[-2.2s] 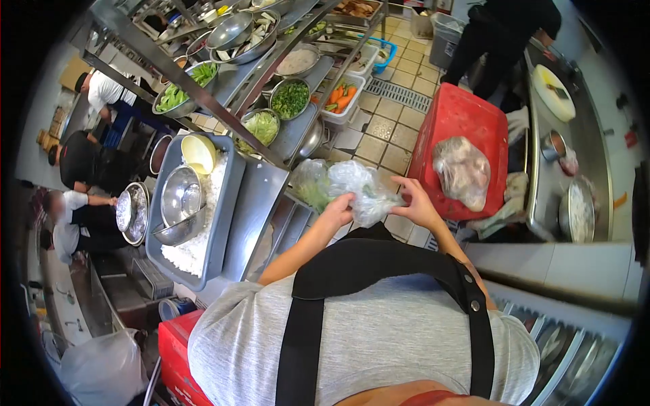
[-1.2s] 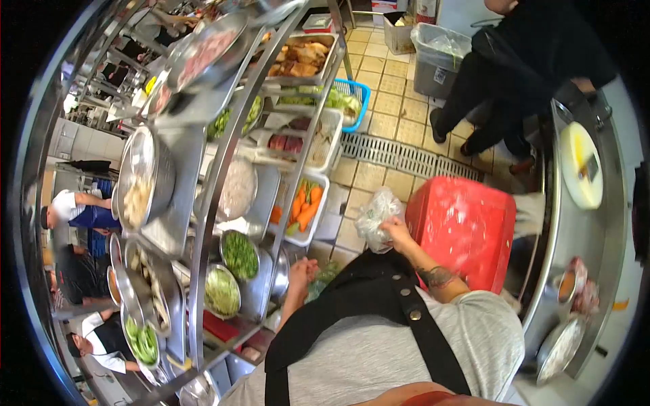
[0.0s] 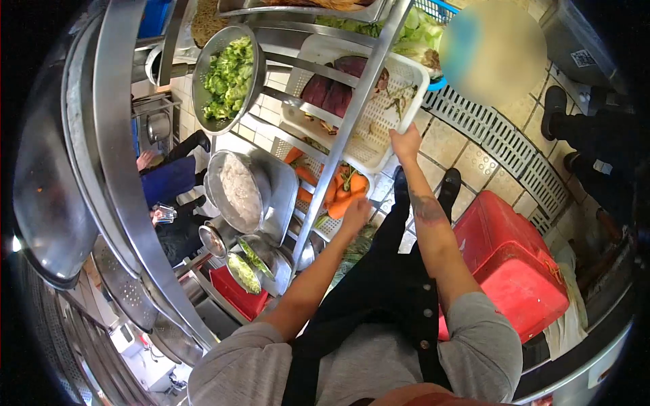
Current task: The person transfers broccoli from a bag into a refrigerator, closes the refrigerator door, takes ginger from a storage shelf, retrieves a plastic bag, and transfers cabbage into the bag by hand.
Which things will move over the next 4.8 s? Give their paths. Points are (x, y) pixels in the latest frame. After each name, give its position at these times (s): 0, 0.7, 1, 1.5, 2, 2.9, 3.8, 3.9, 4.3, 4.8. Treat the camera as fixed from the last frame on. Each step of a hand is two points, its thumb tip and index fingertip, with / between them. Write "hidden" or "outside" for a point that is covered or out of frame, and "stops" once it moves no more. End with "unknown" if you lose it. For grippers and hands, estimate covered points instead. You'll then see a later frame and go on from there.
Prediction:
white basket of banana blossoms: (353, 99) (426, 150) (473, 230) (517, 310) (514, 330) stops
translucent plastic container lid: hidden (358, 106) (358, 106) (358, 106) (358, 106) (387, 94) (415, 82) stops
left hand: (368, 203)/(368, 202) (380, 181)/(372, 170) (414, 243)/(415, 223) (487, 320)/(488, 307) (393, 147)/(401, 151) (367, 125)/(366, 117) (395, 102)/(389, 102) (394, 112)/(383, 113) (353, 111)/(341, 107) (375, 109)/(350, 118)
right hand: (393, 130)/(402, 127) (466, 200)/(480, 184) (477, 310)/(494, 302) (466, 346)/(467, 343) (457, 359)/(447, 365) (444, 275)/(447, 271) (411, 224)/(413, 219) (409, 223)/(411, 219) (407, 226)/(408, 224) (414, 222)/(413, 221)

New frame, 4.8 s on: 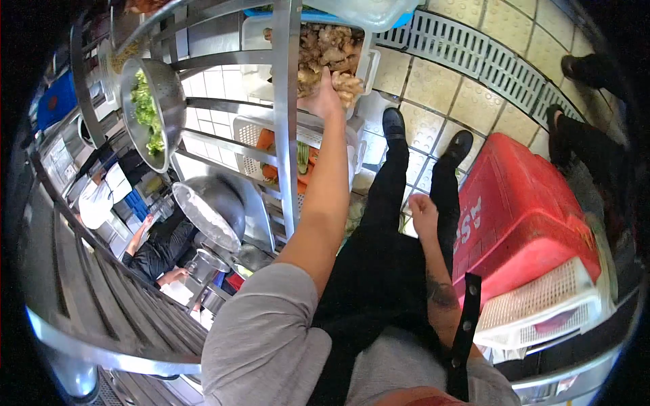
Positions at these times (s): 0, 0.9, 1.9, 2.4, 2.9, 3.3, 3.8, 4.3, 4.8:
translucent plastic container lid: (361, 12) (361, 12) (361, 12) outside outside (308, 63) (315, 73) stops
large piece of ginger: (345, 87) (477, 323) outside (491, 252) (467, 221) (470, 212) (471, 209) (484, 235) (452, 318)
left hand: (326, 72)/(302, 92) (418, 359)/(471, 290) outside (370, 22)/(360, 32) (343, 28)/(340, 27) (333, 109)/(324, 106) (365, 121)/(338, 106) (495, 241)/(498, 212) (466, 323)/(468, 307)
right hand: (412, 199)/(412, 197) (556, 322)/(510, 279) outside/(466, 398) (496, 266)/(500, 254) (473, 233)/(477, 228) (476, 227)/(479, 222) (475, 223)/(482, 218) (470, 279)/(494, 261) (520, 324)/(526, 324)

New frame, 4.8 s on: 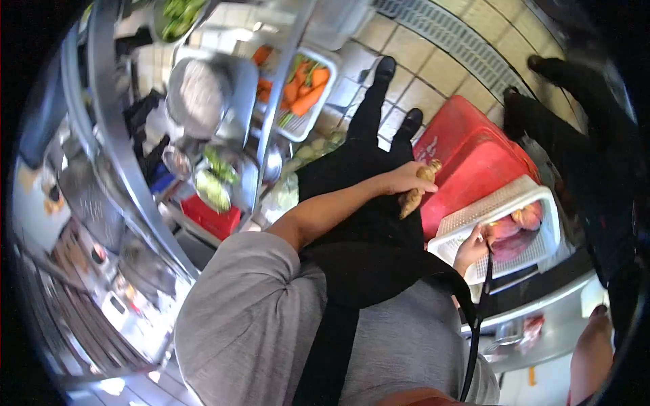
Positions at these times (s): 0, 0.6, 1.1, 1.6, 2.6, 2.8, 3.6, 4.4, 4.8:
white basket of banana blossoms: (498, 229) (502, 235) (495, 232) (458, 234) (480, 184) (472, 128) outside (315, 19) (315, 19)
large piece of ginger: (419, 188) (307, 206) (280, 250) (275, 221) (396, 175) (381, 135) (297, 132) (254, 281) (236, 270)
left hand: (434, 188)/(433, 180) (317, 215)/(306, 200) (288, 246)/(282, 239) (286, 221)/(280, 204) (412, 169)/(411, 155) (394, 125)/(390, 115) (309, 147)/(293, 125) (240, 287)/(247, 283) (231, 270)/(237, 273)
right hand: (481, 226)/(487, 230) (488, 206)/(496, 214) (485, 200)/(490, 204) (414, 222)/(426, 220) (494, 236)/(503, 234) (505, 198)/(514, 194) (366, 34)/(379, 30) (395, 99)/(391, 93) (369, 131)/(369, 120)

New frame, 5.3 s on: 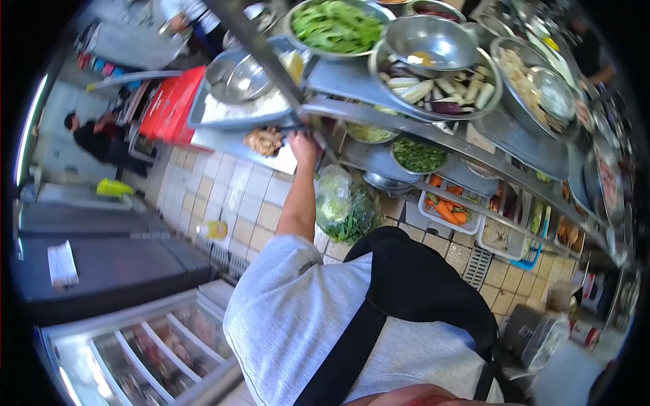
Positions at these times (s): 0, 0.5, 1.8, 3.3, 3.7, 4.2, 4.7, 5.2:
left hand: (307, 137)/(305, 131) (394, 157)/(387, 153) (561, 292)/(559, 288) unknown
right hand: (467, 288)/(469, 285) (445, 304)/(446, 301) unknown

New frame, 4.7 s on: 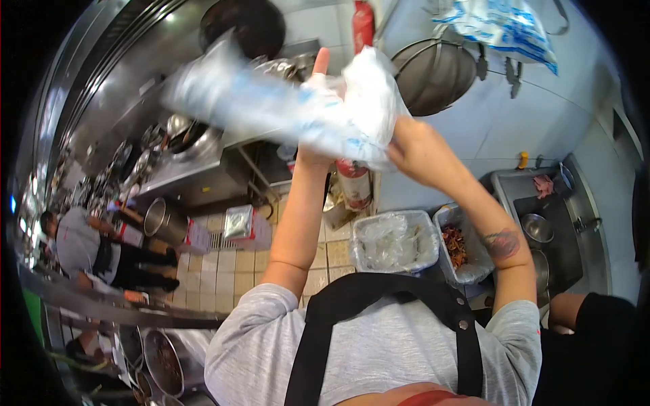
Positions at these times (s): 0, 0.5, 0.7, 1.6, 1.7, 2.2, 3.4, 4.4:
thin plastic bag with blue print: (305, 107) (321, 178) (346, 215) (373, 221) (370, 219) (360, 221) (320, 324) (286, 301)
left hand: (323, 102)/(330, 58) (314, 176)/(314, 166) (270, 169)/(269, 175) (355, 217)/(355, 203) (360, 223)/(362, 210) (346, 219)/(351, 216) (323, 334)/(313, 323) (311, 347)/(288, 341)
right hand: (390, 139)/(391, 122) (360, 216)/(352, 213) (386, 217)/(373, 217) (419, 209)/(426, 202) (384, 207)/(394, 191) (388, 194)/(385, 199) (308, 303)/(298, 306) (330, 253)/(327, 253)

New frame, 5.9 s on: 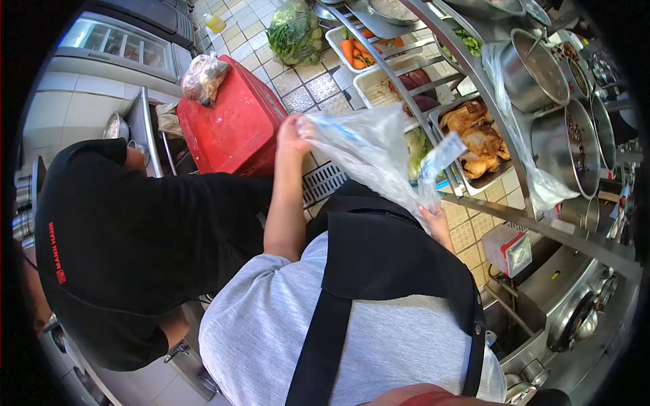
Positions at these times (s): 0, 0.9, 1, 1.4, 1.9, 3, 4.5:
thin plastic bag with blue print: (368, 147) (243, 61) (234, 65) (225, 57) (212, 30) (253, 45) (233, 47)
small clear plastic bag: (439, 167) (420, 65) (418, 67) (390, 49) hidden hidden hidden
large bag of cabbage and greens: (296, 36) (296, 36) (296, 36) (296, 36) (296, 36) (301, 53) (289, 76)
left hand: (300, 112)/(303, 115) (242, 63)/(236, 64) (245, 67)/(238, 70) (216, 54)/(213, 63) (209, 33)/(205, 37) (278, 26)/(279, 32) (234, 45)/(235, 48)
right hand: (419, 207)/(420, 205) (408, 47)/(427, 49) (402, 46)/(420, 48) (389, 32)/(405, 36) (282, 14)/(282, 10) (267, 19)/(270, 17) (267, 38)/(272, 38)

